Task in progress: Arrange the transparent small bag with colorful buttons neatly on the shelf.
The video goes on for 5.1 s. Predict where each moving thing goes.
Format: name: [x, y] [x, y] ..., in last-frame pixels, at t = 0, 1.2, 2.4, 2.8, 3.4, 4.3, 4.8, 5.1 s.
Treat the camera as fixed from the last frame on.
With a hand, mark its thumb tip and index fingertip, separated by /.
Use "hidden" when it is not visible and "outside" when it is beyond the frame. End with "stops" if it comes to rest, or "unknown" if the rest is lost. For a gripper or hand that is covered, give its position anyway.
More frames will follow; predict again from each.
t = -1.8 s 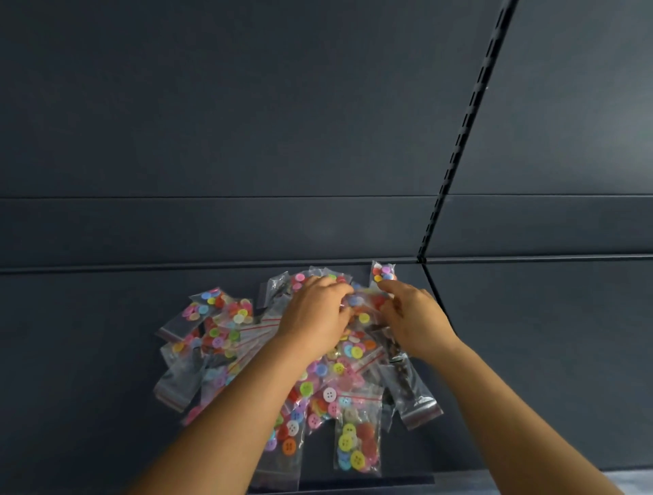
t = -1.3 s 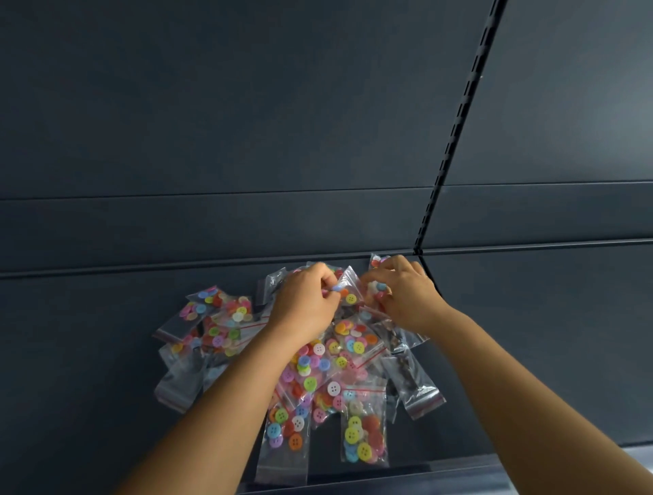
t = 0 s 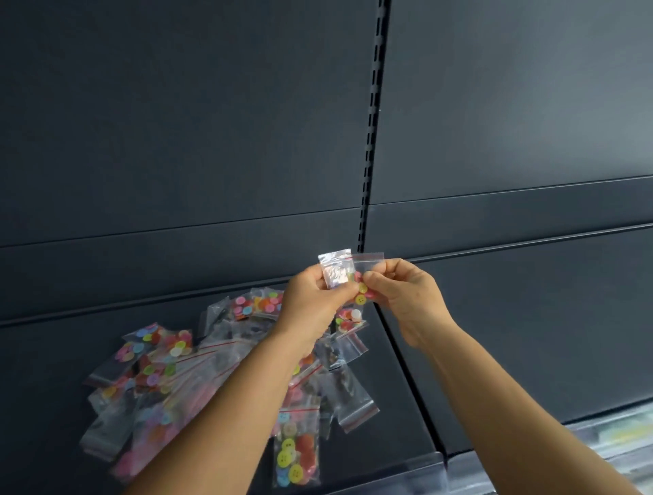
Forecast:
small clear bag of colorful buttons: [338, 269] [403, 275] stops
small clear bag of colorful buttons: [367, 279] [433, 275] [430, 272] [452, 263] stops
small clear bag of colorful buttons: [305, 312] [305, 312] [305, 312] [305, 312] [310, 309] [302, 287] [357, 278] [415, 273]
small clear bag of colorful buttons: [322, 287] [322, 287] [322, 287] [322, 287] [322, 288] [344, 276] [391, 280] [439, 275]
left hand: [358, 283]/[352, 278] [405, 272]/[391, 260] [408, 281]/[401, 276] [393, 285]/[379, 258] [308, 308]/[302, 302] [309, 287]/[304, 275] [357, 273]/[354, 276] [417, 267]/[413, 271]
right hand: [362, 276]/[369, 278] [444, 270]/[438, 255] [428, 273]/[418, 270] [407, 275]/[397, 255] [340, 297]/[325, 301] [341, 275]/[344, 277] [394, 269]/[392, 276] [444, 262]/[439, 268]

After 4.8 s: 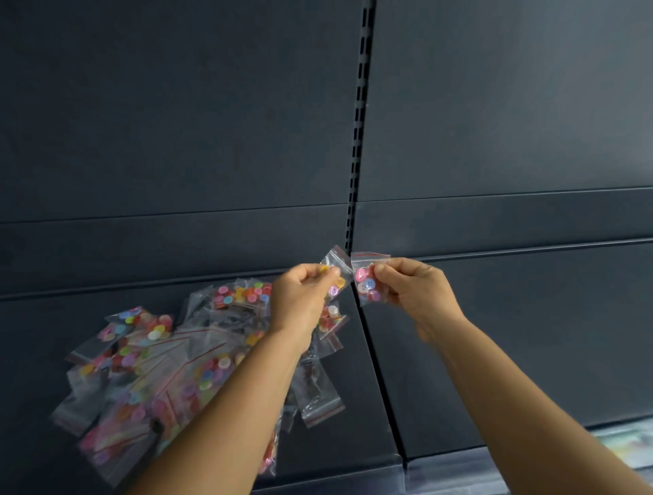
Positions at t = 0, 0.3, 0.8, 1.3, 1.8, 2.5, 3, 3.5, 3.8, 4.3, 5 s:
small clear bag of colorful buttons: [336, 274] [393, 273] [456, 268] [469, 281] [461, 290] [449, 279] [445, 272] stops
small clear bag of colorful buttons: [369, 278] [420, 276] [485, 266] [500, 271] [480, 282] [475, 274] stops
left hand: [336, 269]/[332, 271] [397, 266]/[394, 270] [475, 262]/[469, 266] [471, 266]/[473, 279] [458, 278]/[444, 256] [455, 288]/[455, 276] [453, 273]/[446, 272] [457, 273]/[446, 267] [450, 277]/[430, 257] [347, 310]/[332, 283] [288, 312]/[285, 297]
right hand: [373, 267]/[369, 274] [425, 262]/[419, 269] [491, 270]/[489, 269] [505, 268]/[504, 277] [492, 277]/[490, 255] [477, 275]/[469, 280] [469, 269]/[463, 271] [471, 269]/[464, 271] [461, 277]/[454, 259] [365, 311]/[354, 280] [330, 317]/[309, 317]

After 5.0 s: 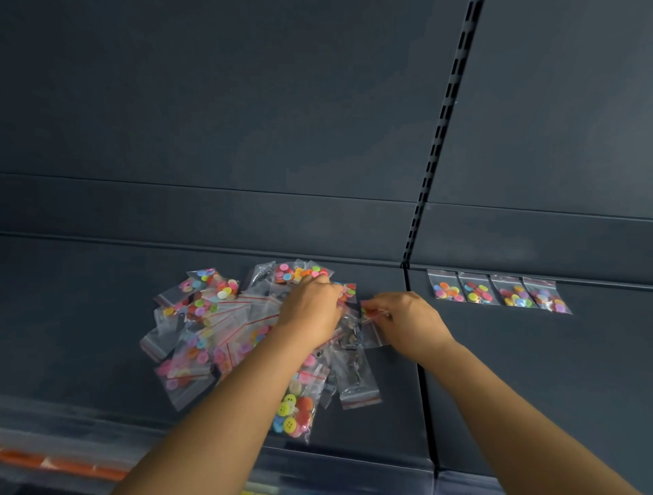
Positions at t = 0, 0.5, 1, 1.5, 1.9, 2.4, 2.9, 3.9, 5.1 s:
small clear bag of colorful buttons: [346, 293] [353, 304] [363, 287] [404, 292] [465, 323] [467, 347] [469, 343] [460, 323] [456, 323]
small clear bag of colorful buttons: [373, 311] [378, 303] [388, 301] [446, 305] [512, 335] [506, 348] [503, 349] [491, 326] [494, 327]
left hand: [341, 299]/[340, 284] [348, 297]/[355, 293] [357, 279]/[361, 274] [391, 290]/[408, 283] [460, 321]/[470, 308] [466, 341]/[461, 313] [478, 345]/[475, 328] [470, 329]/[465, 310] [321, 326]/[314, 286]
right hand: [381, 311]/[360, 307] [386, 296]/[384, 293] [400, 292]/[389, 293] [457, 293]/[443, 297] [520, 313]/[513, 317] [512, 329]/[509, 304] [506, 348]/[496, 335] [494, 323]/[484, 315] [355, 309]/[351, 293]

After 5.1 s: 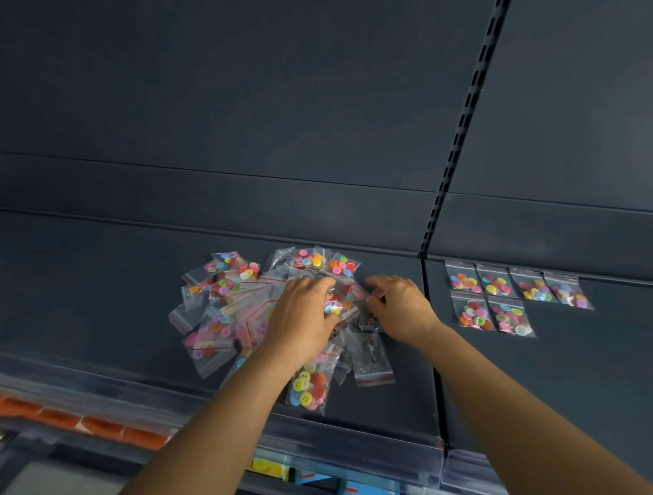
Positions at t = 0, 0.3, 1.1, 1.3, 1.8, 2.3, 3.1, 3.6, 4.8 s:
small clear bag of colorful buttons: [336, 304] [326, 302] [306, 283] [303, 279] [302, 277] [353, 266] [530, 306] [561, 320] [554, 326]
small clear bag of colorful buttons: [354, 293] [354, 293] [344, 296] [342, 290] [342, 291] [385, 274] [549, 316] [591, 331] [578, 330]
left hand: [337, 309]/[332, 271] [319, 307]/[320, 277] [307, 278]/[302, 278] [303, 277]/[301, 272] [302, 279]/[299, 276] [358, 262]/[350, 266] [548, 302]/[547, 303] [564, 309]/[550, 294] [557, 329]/[557, 319]
right hand: [371, 295]/[368, 280] [356, 289]/[360, 293] [352, 282]/[339, 289] [340, 282]/[346, 276] [334, 296]/[338, 281] [370, 278]/[380, 265] [567, 307]/[562, 312] [623, 317]/[614, 321] [600, 331]/[581, 331]

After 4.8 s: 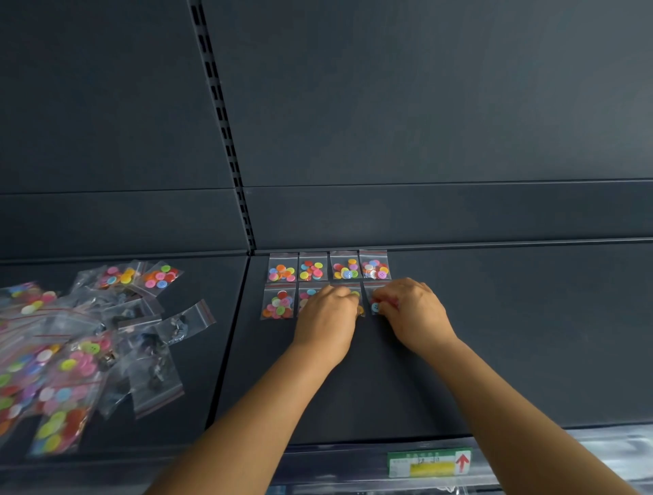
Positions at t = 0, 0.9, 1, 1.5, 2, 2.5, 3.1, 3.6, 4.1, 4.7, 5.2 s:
small clear bag of colorful buttons: [118, 276] [118, 276] [118, 276] [118, 276] [131, 275] [132, 273] [146, 267] [245, 325] [264, 346] [279, 342] [282, 342]
small clear bag of colorful buttons: [160, 277] [160, 277] [160, 277] [160, 277] [153, 279] [165, 281] [183, 271] [279, 319] [298, 346] [303, 347] [306, 346]
left hand: [351, 304]/[356, 294] [294, 297]/[286, 260] [262, 296]/[255, 259] [130, 289]/[129, 260] [115, 270]/[125, 253] [122, 272]/[123, 266] [139, 259]/[137, 266] [233, 314]/[232, 311] [255, 334]/[259, 313] [282, 345]/[288, 323] [285, 349]/[291, 324]
right hand: [384, 299]/[373, 302] [303, 297]/[307, 265] [274, 297]/[279, 263] [163, 292]/[172, 263] [158, 282]/[133, 259] [160, 279]/[151, 281] [182, 254]/[179, 261] [288, 301]/[282, 310] [300, 333]/[299, 313] [301, 344]/[298, 340] [308, 340]/[305, 340]

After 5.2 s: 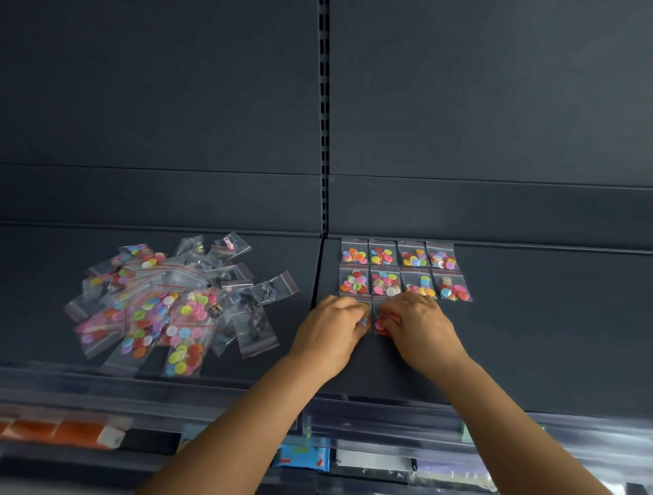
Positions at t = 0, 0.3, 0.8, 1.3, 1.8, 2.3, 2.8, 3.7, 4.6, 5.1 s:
small clear bag of colorful buttons: [156, 307] [156, 307] [156, 307] [154, 305] [152, 303] [144, 302] [155, 304] [241, 331] [443, 307] [443, 328]
clear bag of large yellow and orange buttons: [185, 354] [185, 354] [185, 354] [185, 354] [184, 351] [174, 344] [170, 337] [254, 305] [496, 301] [473, 328]
left hand: [365, 318]/[369, 298] [353, 321]/[350, 286] [214, 328]/[206, 285] [151, 310]/[159, 301] [154, 308]/[147, 276] [147, 301]/[141, 302] [153, 306]/[151, 315] [248, 297]/[248, 295] [441, 309]/[441, 317] [439, 318]/[434, 291]
right hand: [386, 313]/[380, 315] [367, 314]/[363, 295] [240, 320]/[238, 283] [192, 331]/[203, 303] [207, 321]/[200, 322] [198, 312]/[202, 306] [197, 306]/[200, 313] [259, 294]/[269, 286] [493, 292]/[484, 310] [482, 318]/[484, 288]

